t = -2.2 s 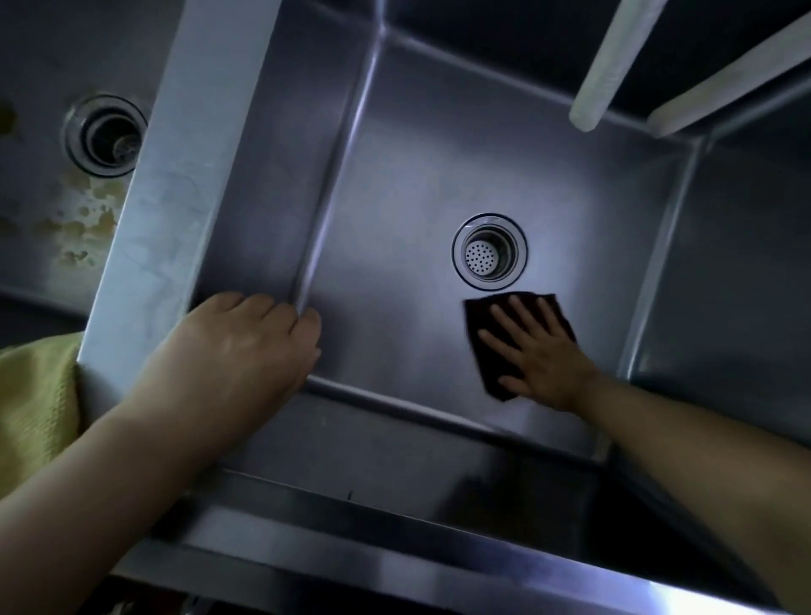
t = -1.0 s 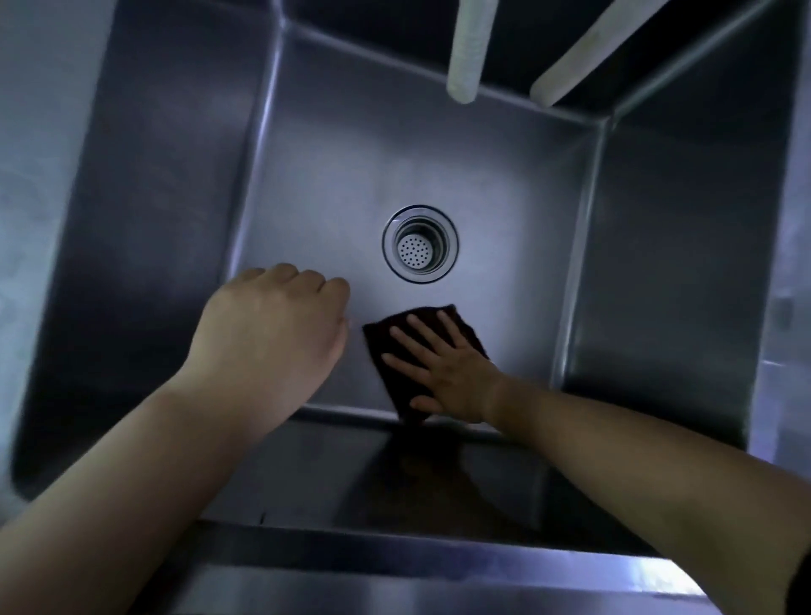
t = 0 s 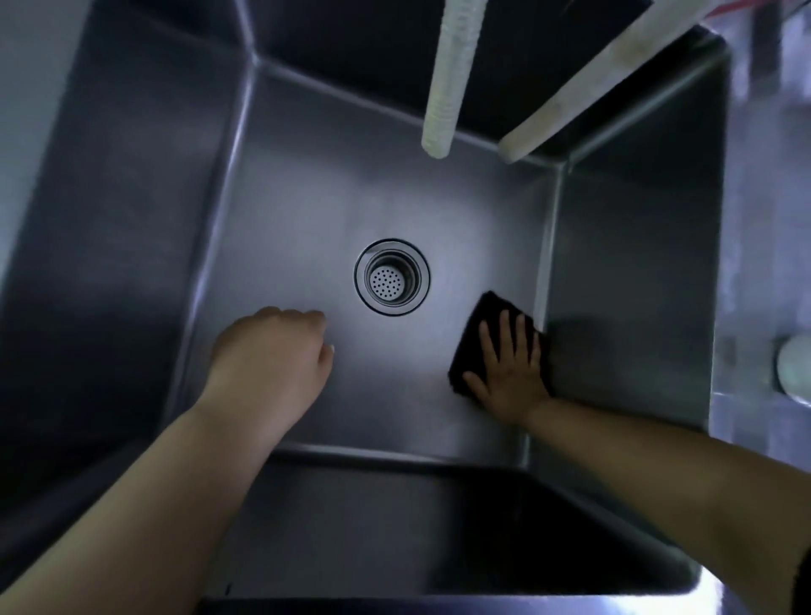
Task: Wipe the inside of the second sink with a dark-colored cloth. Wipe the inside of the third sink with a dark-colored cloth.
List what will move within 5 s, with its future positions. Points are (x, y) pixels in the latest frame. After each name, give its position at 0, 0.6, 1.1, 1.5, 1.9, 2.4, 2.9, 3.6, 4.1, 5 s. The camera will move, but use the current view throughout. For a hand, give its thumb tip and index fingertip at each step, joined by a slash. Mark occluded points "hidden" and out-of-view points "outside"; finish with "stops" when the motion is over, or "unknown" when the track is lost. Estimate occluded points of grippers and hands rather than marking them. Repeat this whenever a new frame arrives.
dark brown cloth: (498, 349) (378, 402) outside hidden hidden hidden hidden outside outside outside
left hand: (325, 333)/(311, 330) (253, 344)/(256, 337) outside unknown
right hand: (464, 371)/(485, 321) (373, 391)/(355, 353) outside/(8, 526) unknown

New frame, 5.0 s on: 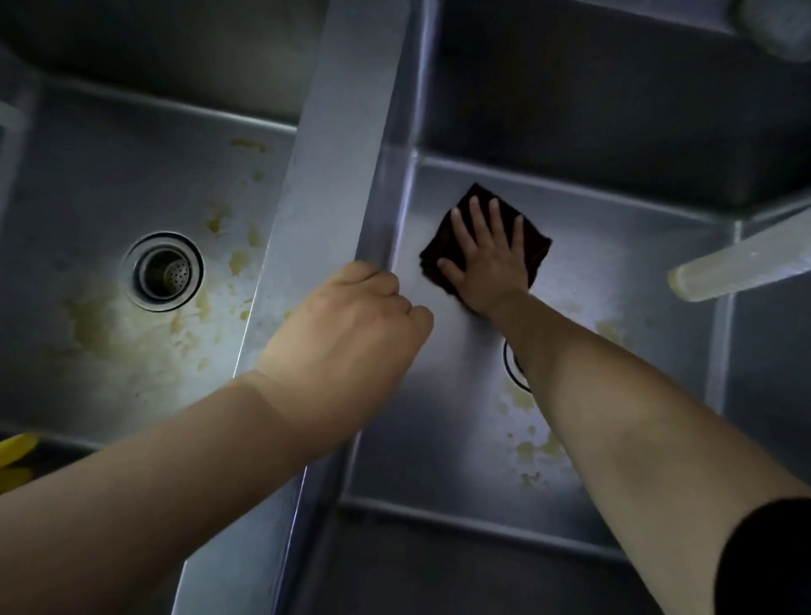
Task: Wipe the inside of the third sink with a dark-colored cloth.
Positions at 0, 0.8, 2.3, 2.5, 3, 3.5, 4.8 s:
dark brown cloth: (485, 245) (424, 436) (456, 425) (465, 371) (586, 268) (595, 430) (572, 368)
left hand: (361, 349)/(383, 358) (375, 330)/(385, 337) (373, 341)/(386, 337) (431, 347)/(430, 331) (441, 399)/(447, 335) stops
right hand: (441, 261)/(456, 211) (401, 477)/(376, 430) (433, 466)/(426, 406) (437, 397)/(431, 347) (547, 278)/(568, 232) (556, 451)/(568, 398) (543, 385)/(549, 355)

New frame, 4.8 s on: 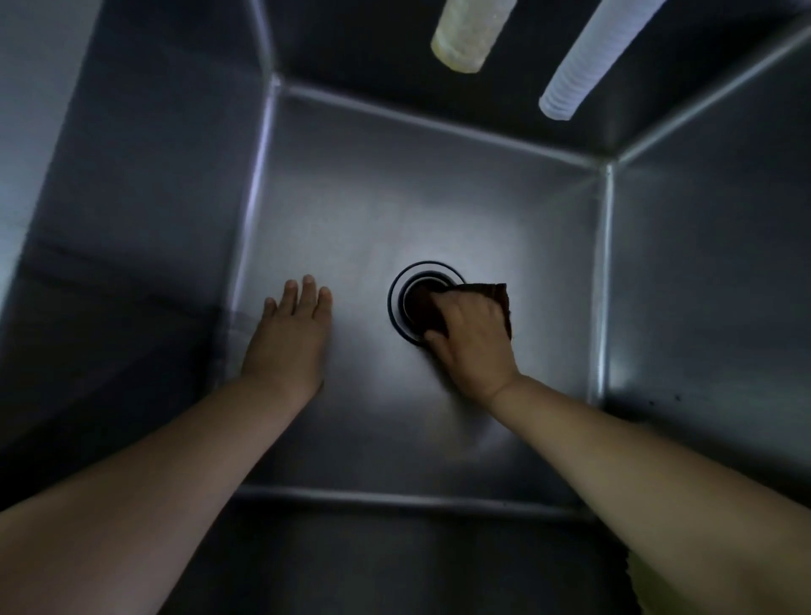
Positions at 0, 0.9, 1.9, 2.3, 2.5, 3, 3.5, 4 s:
dark brown cloth: (459, 312) (452, 316) (453, 326) (452, 322) (456, 322) (444, 382) (343, 375) (516, 385)
left hand: (313, 359)/(323, 280) (391, 320)/(420, 270) (384, 303)/(422, 274) (383, 308)/(422, 273) (388, 306)/(422, 274) (382, 299)/(419, 267) (320, 305)/(331, 245) (309, 339)/(324, 283)
right hand: (430, 333)/(436, 300) (387, 344)/(418, 285) (411, 327)/(423, 314) (400, 329)/(420, 287) (394, 318)/(410, 292) (404, 412)/(421, 373) (328, 414)/(305, 367) (509, 437)/(487, 380)

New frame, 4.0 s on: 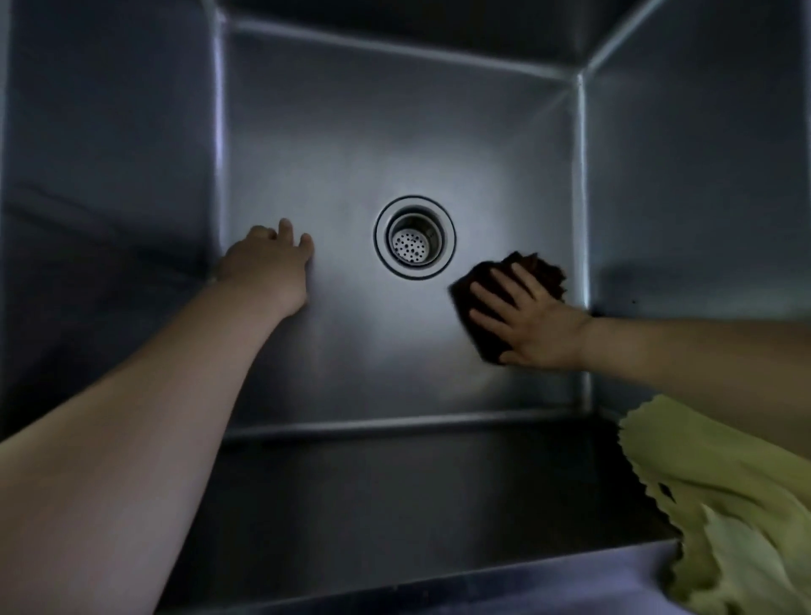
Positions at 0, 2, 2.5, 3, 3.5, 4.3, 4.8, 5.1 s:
dark brown cloth: (507, 304) hidden (527, 182) (530, 218) (363, 156) (553, 126) (427, 93) (359, 93)
left hand: (301, 283)/(307, 227) (334, 330)/(313, 215) (329, 333)/(312, 218) (326, 329)/(310, 215) (324, 328)/(304, 208) (315, 328)/(299, 211) (303, 302)/(300, 209) (309, 311)/(299, 208)

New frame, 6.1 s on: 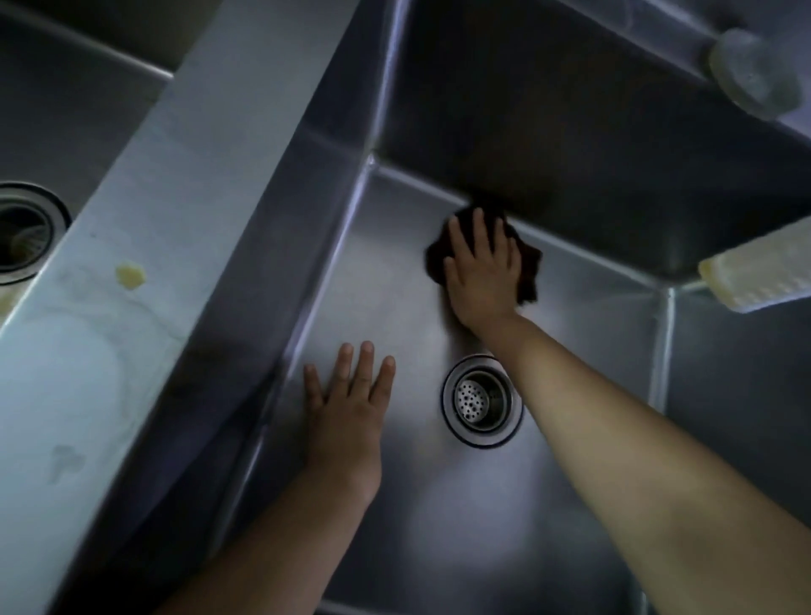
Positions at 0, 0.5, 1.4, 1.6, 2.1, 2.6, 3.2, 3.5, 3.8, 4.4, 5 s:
dark brown cloth: (483, 257) (402, 222) (600, 377) (601, 376) (419, 284) (612, 399) (539, 333) (407, 306) (337, 473) (419, 317) (344, 541)
left hand: (349, 436)/(385, 344) (356, 452)/(383, 349) (352, 453)/(389, 348) (350, 453)/(390, 348) (354, 459)/(389, 349) (356, 478)/(394, 355) (250, 586)/(271, 501) (200, 558)/(222, 509) (204, 555)/(208, 530) (164, 574)/(173, 610) (181, 577)/outside
right hand: (449, 258)/(457, 218) (372, 238)/(366, 196) (567, 384)/(587, 346) (578, 381)/(586, 342) (392, 300)/(390, 255) (586, 395)/(608, 360) (511, 321)/(538, 290) (369, 313)/(380, 266) (303, 524)/(283, 460) (382, 326)/(395, 274) (323, 596)/(285, 558)

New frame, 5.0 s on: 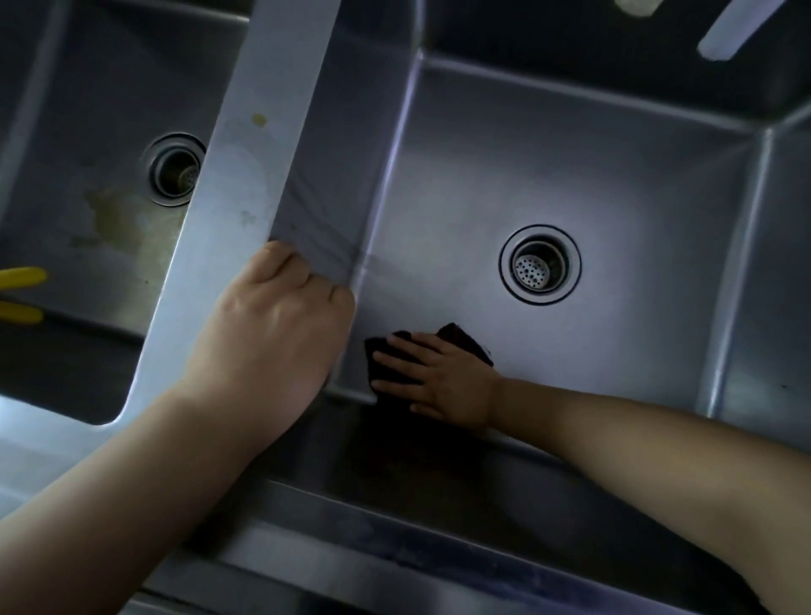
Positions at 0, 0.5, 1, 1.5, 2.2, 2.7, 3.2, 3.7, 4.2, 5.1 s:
dark brown cloth: (422, 368) (485, 204) (536, 403) (587, 320) (602, 211) (515, 235) (629, 291) (561, 375) (674, 270) (556, 379)
left hand: (310, 308)/(309, 326) (404, 316)/(390, 309) (468, 282)/(452, 269) (457, 316)/(487, 277) (470, 319)/(480, 276) (458, 314)/(460, 267) (462, 324)/(462, 278) (458, 323)/(460, 274) (460, 323)/(457, 277) (466, 307)/(460, 281)
right hand: (409, 401)/(380, 375) (463, 222)/(455, 179) (530, 447)/(496, 415) (557, 348)/(555, 296) (569, 218)/(585, 175) (496, 251)/(485, 212) (595, 309)/(611, 263) (555, 404)/(531, 360) (637, 282)/(669, 237) (510, 366)/(573, 342)

